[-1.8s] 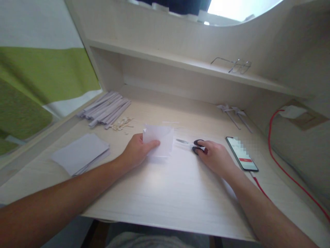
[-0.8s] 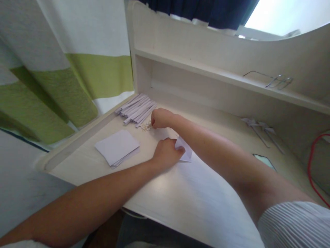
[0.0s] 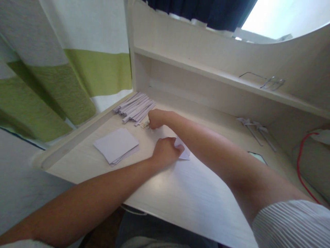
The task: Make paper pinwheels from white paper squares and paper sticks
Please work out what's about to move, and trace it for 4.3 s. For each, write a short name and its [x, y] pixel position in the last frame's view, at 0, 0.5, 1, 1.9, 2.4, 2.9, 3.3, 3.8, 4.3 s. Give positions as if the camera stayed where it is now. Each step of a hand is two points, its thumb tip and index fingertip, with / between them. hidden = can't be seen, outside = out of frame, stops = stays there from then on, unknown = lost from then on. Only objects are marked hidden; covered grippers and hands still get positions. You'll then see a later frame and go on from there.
white paper square with cuts: [181, 149] [183, 146] [196, 163] [211, 182] [208, 186] [202, 177] [203, 179] [206, 179] [204, 176]
small white-tipped wooden pin: hidden [165, 106] [209, 139] [216, 161] [210, 165] [211, 165] [213, 166] [213, 165] hidden
left hand: [182, 145]/[178, 149] [181, 147]/[180, 148] [195, 163]/[192, 169] [209, 177]/[200, 182] [206, 180]/[195, 185] [208, 164]/[206, 169] [207, 163]/[206, 168] [208, 163]/[208, 166] [203, 163]/[205, 166]
right hand: [154, 128]/[154, 126] [165, 113]/[161, 110] [211, 140]/[207, 138] [219, 167]/[217, 160] [213, 170]/[211, 170] [215, 168]/[213, 170] [216, 169]/[215, 171] [216, 167]/[214, 169] [215, 169]/[212, 169]

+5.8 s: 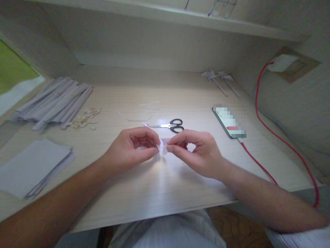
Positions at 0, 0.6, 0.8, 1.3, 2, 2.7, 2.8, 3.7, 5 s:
white paper square with cuts: [162, 145] [161, 147] [161, 146] [161, 148] [163, 153] [160, 161] [159, 162] [159, 159] [159, 153]

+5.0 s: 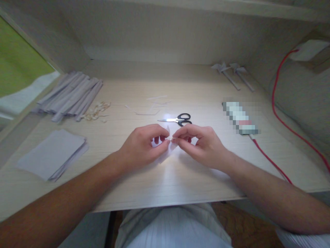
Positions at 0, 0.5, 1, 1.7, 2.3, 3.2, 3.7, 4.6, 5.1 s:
white paper square with cuts: [167, 146] [165, 145] [164, 146] [165, 145] [170, 137] [169, 138] stops
left hand: [168, 142]/[169, 142] [156, 130]/[161, 123] [159, 130]/[162, 130] [162, 129]/[166, 129] [164, 132]/[169, 133] [166, 137]/[168, 131] [166, 138]/[168, 134] [164, 140]/[170, 140] [164, 138]/[170, 138]
right hand: [178, 141]/[174, 140] [176, 140]/[177, 137] [176, 141]/[177, 137] [174, 138]/[177, 135] [176, 137]/[177, 136] [176, 138]/[177, 137] [178, 139]/[177, 138] [180, 142]/[176, 143] [179, 141]/[174, 142]

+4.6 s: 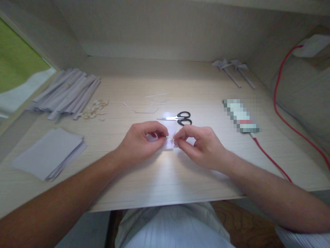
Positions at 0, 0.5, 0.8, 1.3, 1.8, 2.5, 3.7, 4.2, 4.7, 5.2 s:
white paper square with cuts: [169, 138] [168, 138] [168, 138] [167, 139] [167, 139] [165, 130] [170, 132] [170, 133] [170, 134] [170, 136]
small white-tipped wooden pin: [173, 139] [171, 138] [171, 139] [171, 137] [169, 138] [177, 125] [173, 132] [173, 134] [173, 136] [173, 136]
left hand: [163, 139]/[169, 138] [163, 137]/[169, 137] [164, 138]/[167, 136] [161, 137]/[166, 138] [166, 139]/[167, 138] [156, 122]/[151, 120] [164, 134]/[167, 132] [164, 135]/[167, 131] [165, 137]/[168, 135] [162, 138]/[169, 137]
right hand: [180, 141]/[175, 142] [178, 140]/[174, 141] [175, 139]/[174, 140] [173, 139]/[173, 138] [173, 141]/[172, 140] [179, 123]/[184, 123] [174, 135]/[176, 134] [177, 136]/[176, 135] [176, 138]/[175, 138] [176, 139]/[174, 140]

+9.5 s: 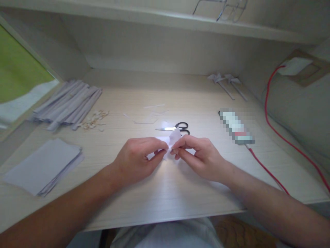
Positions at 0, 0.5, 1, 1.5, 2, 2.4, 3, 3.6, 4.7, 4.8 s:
white paper square with cuts: [170, 145] [170, 144] [170, 141] [170, 141] [170, 145] [169, 146] [167, 151] [167, 149] [170, 130] [170, 130]
small white-tipped wooden pin: [172, 150] [172, 146] [172, 145] [172, 146] [171, 147] [171, 148] [171, 149] [176, 142] [175, 137] [175, 136]
left hand: [162, 150]/[167, 151] [161, 149]/[169, 149] [161, 149]/[167, 149] [162, 149]/[167, 150] [165, 150]/[169, 150] [166, 150]/[168, 143] [164, 153]/[169, 150] [155, 144]/[160, 140] [155, 133]/[157, 134] [155, 132]/[157, 136]
right hand: [179, 150]/[174, 152] [180, 146]/[174, 148] [184, 148]/[174, 147] [184, 149]/[174, 148] [181, 149]/[174, 150] [174, 148]/[173, 148] [171, 151]/[175, 149] [177, 144]/[178, 141] [179, 139]/[181, 136] [179, 139]/[181, 136]

